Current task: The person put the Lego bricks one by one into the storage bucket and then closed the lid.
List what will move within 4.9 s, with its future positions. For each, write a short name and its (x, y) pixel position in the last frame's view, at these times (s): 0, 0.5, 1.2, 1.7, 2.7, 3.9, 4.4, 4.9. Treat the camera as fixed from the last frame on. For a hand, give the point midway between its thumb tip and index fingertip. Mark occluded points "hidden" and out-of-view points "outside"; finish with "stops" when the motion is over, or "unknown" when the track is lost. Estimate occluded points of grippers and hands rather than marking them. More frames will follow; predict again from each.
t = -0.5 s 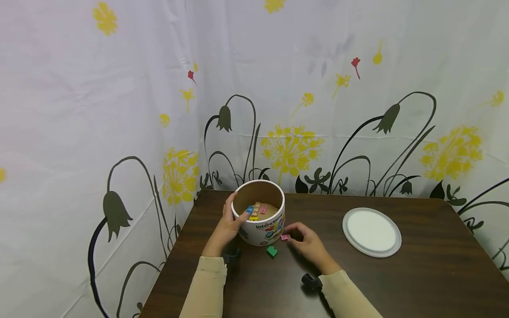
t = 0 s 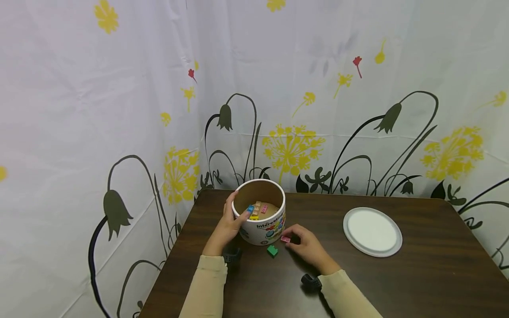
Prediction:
pink Lego brick: (285, 239) (287, 242) (291, 234) (294, 200) (255, 178) hidden hidden hidden
right hand: (274, 238) (273, 239) (279, 229) (284, 200) (245, 174) (247, 175) (250, 178) (251, 189)

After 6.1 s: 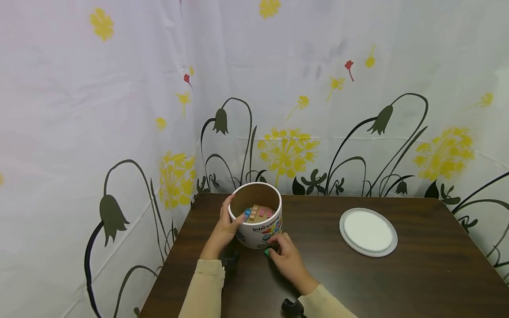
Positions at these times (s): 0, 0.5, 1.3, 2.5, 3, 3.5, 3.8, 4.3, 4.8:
green Lego brick: (267, 252) (269, 254) hidden (257, 193) (256, 218) stops
left hand: (230, 204) (230, 204) (230, 204) (231, 203) (230, 203) (231, 203) (230, 204) (222, 195) unknown
right hand: (258, 245) (254, 252) (253, 251) (251, 185) (247, 185) (249, 191) (263, 206) (379, 216) unknown

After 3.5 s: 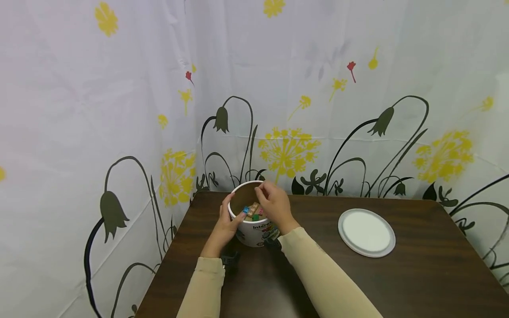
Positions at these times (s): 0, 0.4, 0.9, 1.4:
left hand: (231, 202) (230, 203) (222, 194) unknown
right hand: (250, 190) (264, 205) (378, 216) unknown

